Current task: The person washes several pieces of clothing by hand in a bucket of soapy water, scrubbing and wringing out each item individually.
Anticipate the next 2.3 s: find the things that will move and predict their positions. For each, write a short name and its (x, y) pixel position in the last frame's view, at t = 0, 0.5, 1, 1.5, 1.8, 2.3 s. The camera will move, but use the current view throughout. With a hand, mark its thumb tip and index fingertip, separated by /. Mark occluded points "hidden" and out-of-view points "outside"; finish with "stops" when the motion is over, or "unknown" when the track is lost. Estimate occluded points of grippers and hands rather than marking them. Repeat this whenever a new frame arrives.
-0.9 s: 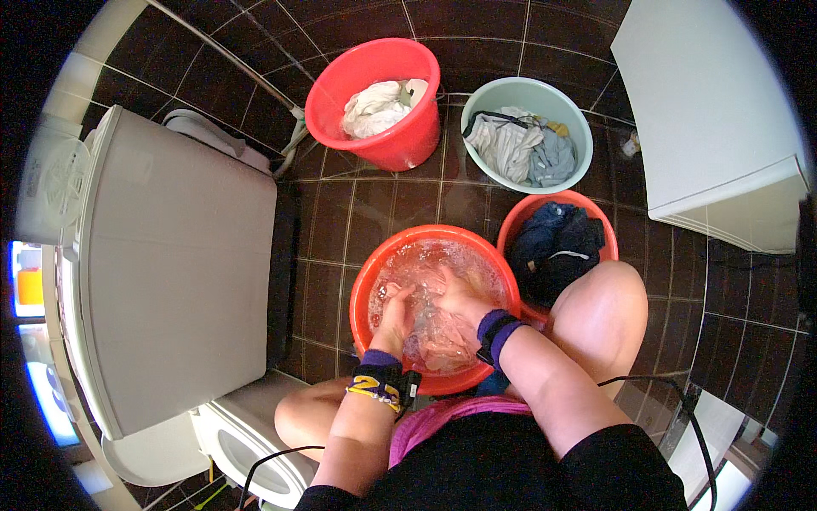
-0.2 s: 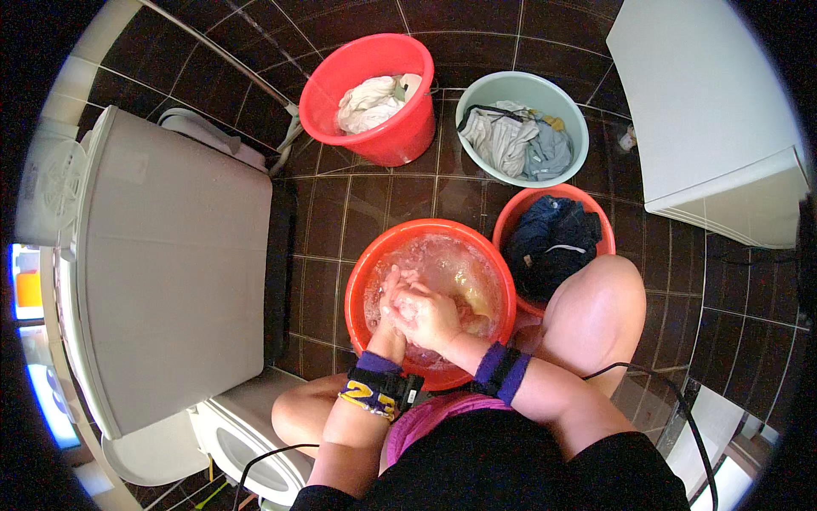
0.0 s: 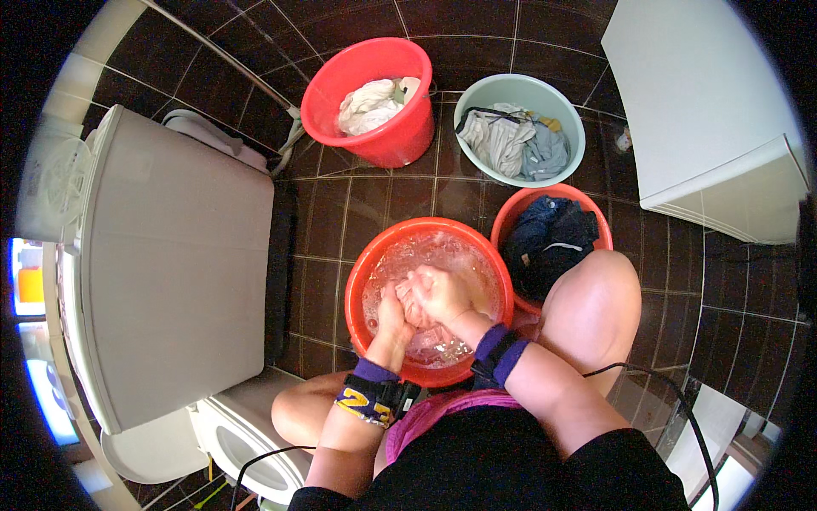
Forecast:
left hand: (394, 279)/(411, 278) (389, 299)/(415, 295) (401, 315)/(409, 318) (408, 319)/(396, 313) (421, 343)/(408, 301) (404, 322)/(393, 285)
right hand: (407, 282)/(414, 284) (425, 263)/(416, 277) (436, 290)/(445, 265) (440, 289)/(445, 290) (405, 294)/(411, 298) (435, 294)/(434, 275)

